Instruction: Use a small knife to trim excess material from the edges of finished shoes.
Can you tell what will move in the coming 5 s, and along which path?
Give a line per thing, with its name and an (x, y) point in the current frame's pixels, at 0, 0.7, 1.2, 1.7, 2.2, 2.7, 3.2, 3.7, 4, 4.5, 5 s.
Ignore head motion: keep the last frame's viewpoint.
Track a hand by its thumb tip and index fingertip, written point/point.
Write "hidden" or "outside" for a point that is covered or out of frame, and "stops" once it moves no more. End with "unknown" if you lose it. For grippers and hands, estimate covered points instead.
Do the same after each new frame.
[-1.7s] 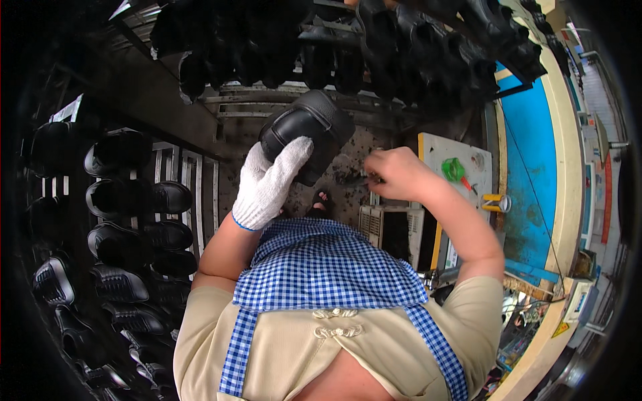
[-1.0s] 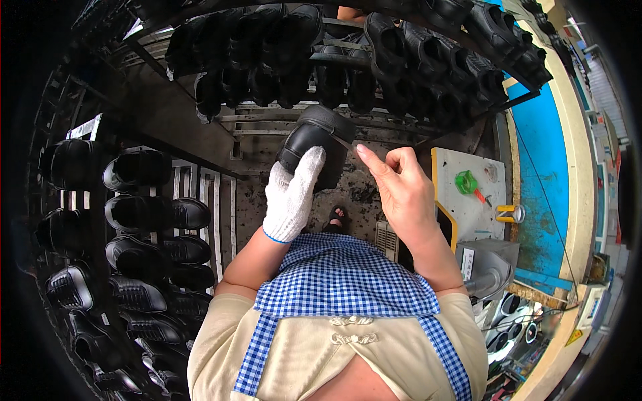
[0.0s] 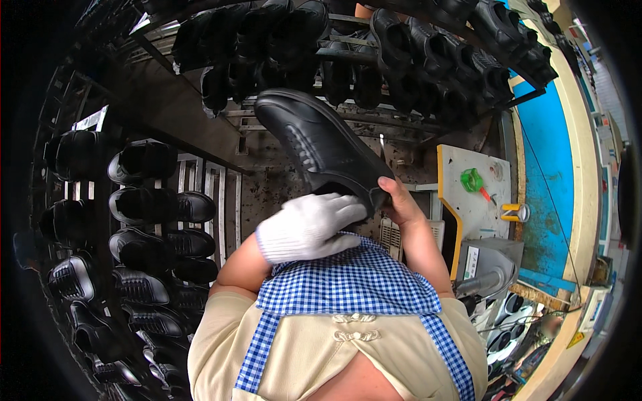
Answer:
black leather shoe: (323, 148) (319, 199) (330, 220) (352, 208) (365, 207) (386, 186) (382, 178) (384, 181) (380, 182) (356, 190) (318, 217)
small trimming knife: (382, 150) (371, 150) (368, 208) (454, 151) (465, 204) (489, 198) (474, 157) (493, 183) (479, 181) (441, 177) (363, 172)
thin applicator stick: hidden hidden hidden hidden (466, 194) (471, 167) (428, 150) (462, 164) (475, 190) hidden hidden
left hand: (351, 235)/(359, 210) (346, 190)/(340, 133) (371, 203)/(375, 162) (381, 190)/(376, 164) (386, 174)/(377, 157) (411, 151)/(397, 134) (409, 149)/(394, 127) (410, 149)/(394, 129) (400, 148)/(388, 127) (371, 160)/(354, 127) (339, 187)/(320, 146)
right hand: (377, 181)/(363, 171) (379, 170)/(375, 156) (397, 197)/(401, 185) (434, 158)/(429, 166) (461, 195)/(466, 197) (482, 191)/(479, 186) (457, 160)/(450, 157) (479, 177)/(474, 176) (484, 197)/(482, 198) (432, 166)/(429, 151) (410, 198)/(381, 172)

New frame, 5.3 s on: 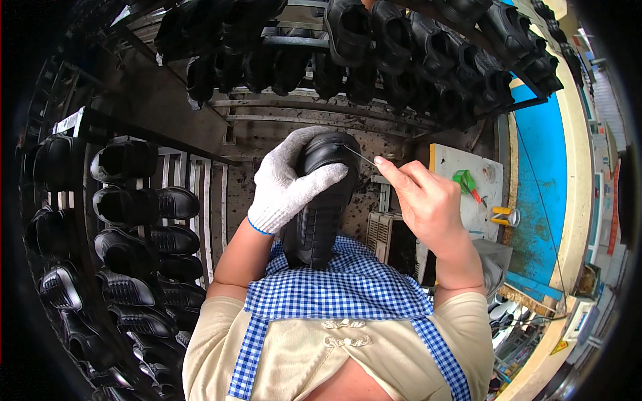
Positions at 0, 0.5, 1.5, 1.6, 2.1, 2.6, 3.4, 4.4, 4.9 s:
black leather shoe: (321, 200) (317, 205) (322, 209) (323, 209) (321, 208) (319, 205) (321, 207) (300, 166) (285, 160)
small trimming knife: (364, 158) (357, 160) (367, 166) (368, 164) (362, 156) (360, 160) (370, 158) (385, 177) (355, 136)
right hand: (401, 188)/(378, 161) (380, 185)/(370, 162) (401, 185)/(386, 169) (405, 186)/(384, 170) (383, 180)/(371, 164) (377, 183)/(370, 167) (404, 174)/(387, 160) (348, 220)/(363, 161) (334, 166)/(332, 151)

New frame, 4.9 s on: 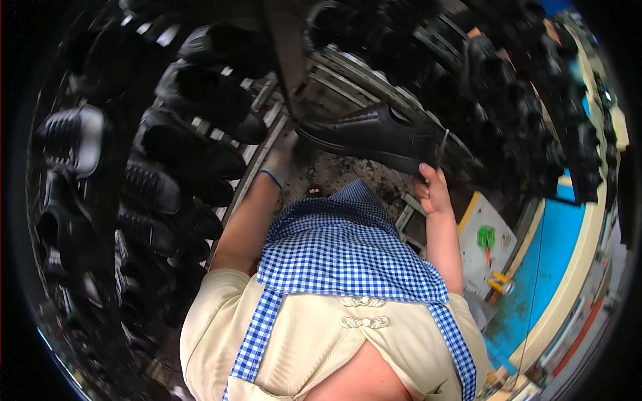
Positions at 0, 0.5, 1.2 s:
black leather shoe: (373, 137) (268, 87) hidden
left hand: (300, 133)/(306, 130) (270, 176)/(268, 174) (180, 200)/(170, 187)
right hand: (415, 165)/(414, 152) (281, 124)/(290, 94) outside

